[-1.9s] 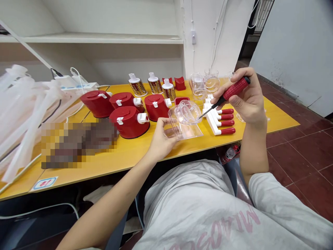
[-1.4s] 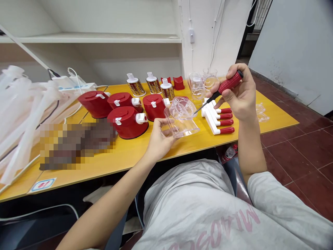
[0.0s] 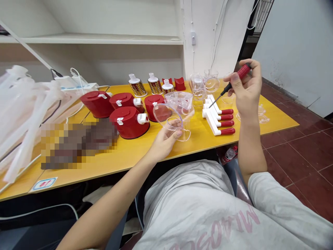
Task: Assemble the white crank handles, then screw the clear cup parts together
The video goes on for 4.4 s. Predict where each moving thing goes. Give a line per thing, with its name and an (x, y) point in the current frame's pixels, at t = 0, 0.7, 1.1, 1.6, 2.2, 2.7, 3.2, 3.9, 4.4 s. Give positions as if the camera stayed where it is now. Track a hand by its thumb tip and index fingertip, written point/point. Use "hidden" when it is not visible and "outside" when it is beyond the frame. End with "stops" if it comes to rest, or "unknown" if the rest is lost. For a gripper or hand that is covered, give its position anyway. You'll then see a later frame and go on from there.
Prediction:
red and black screwdriver: (231, 85) (196, 95) (194, 100) (198, 100) (194, 103) (195, 102) (199, 99) (197, 99) (200, 97)
clear plastic cup assembly: (176, 113) (189, 126) (190, 126) (189, 124) (127, 111) (154, 113) (181, 120) (178, 127) (166, 122)
left hand: (183, 131)/(182, 123) (194, 142)/(198, 124) (194, 143)/(197, 127) (192, 141)/(192, 126) (147, 122)/(150, 115) (173, 125)/(167, 115) (189, 136)/(184, 124) (182, 145)/(183, 128) (145, 136)/(141, 101)
right hand: (233, 75)/(238, 66) (198, 98)/(193, 82) (196, 102)/(190, 93) (195, 103)/(193, 98) (195, 106)/(191, 102) (195, 105)/(191, 101) (198, 101)/(195, 96) (198, 101)/(195, 97) (200, 98)/(199, 94)

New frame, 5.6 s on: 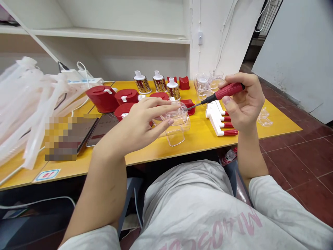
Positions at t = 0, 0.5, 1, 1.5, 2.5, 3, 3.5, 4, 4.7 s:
red and black screwdriver: (216, 96) (213, 99) (215, 101) (218, 97) (214, 99) (211, 96) (201, 91) (172, 72) (176, 71)
left hand: (174, 119)/(182, 107) (184, 118)/(185, 108) (183, 117)/(187, 111) (184, 117)/(185, 111) stops
right hand: (225, 99)/(223, 76) (222, 107)/(215, 87) (224, 110)/(216, 92) (228, 105)/(227, 81) (224, 107)/(222, 82) (223, 109)/(233, 68) (208, 98)/(208, 52) (158, 69)/(151, 46) (173, 65)/(158, 41)

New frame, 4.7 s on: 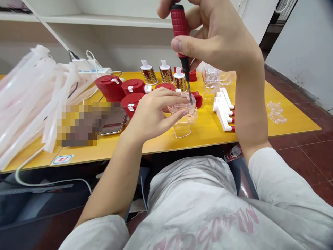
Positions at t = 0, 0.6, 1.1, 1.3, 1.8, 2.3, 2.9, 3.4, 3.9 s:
red and black screwdriver: (183, 56) (190, 56) (195, 57) (197, 49) (196, 54) (207, 55) (202, 58) (197, 58) (191, 58)
right hand: (180, 49)/(162, 18) (179, 50)/(181, 35) (188, 52)/(180, 33) (187, 32)/(190, 36) (191, 47)/(178, 25) (198, 44)/(192, 27) (196, 53)/(187, 33) unknown

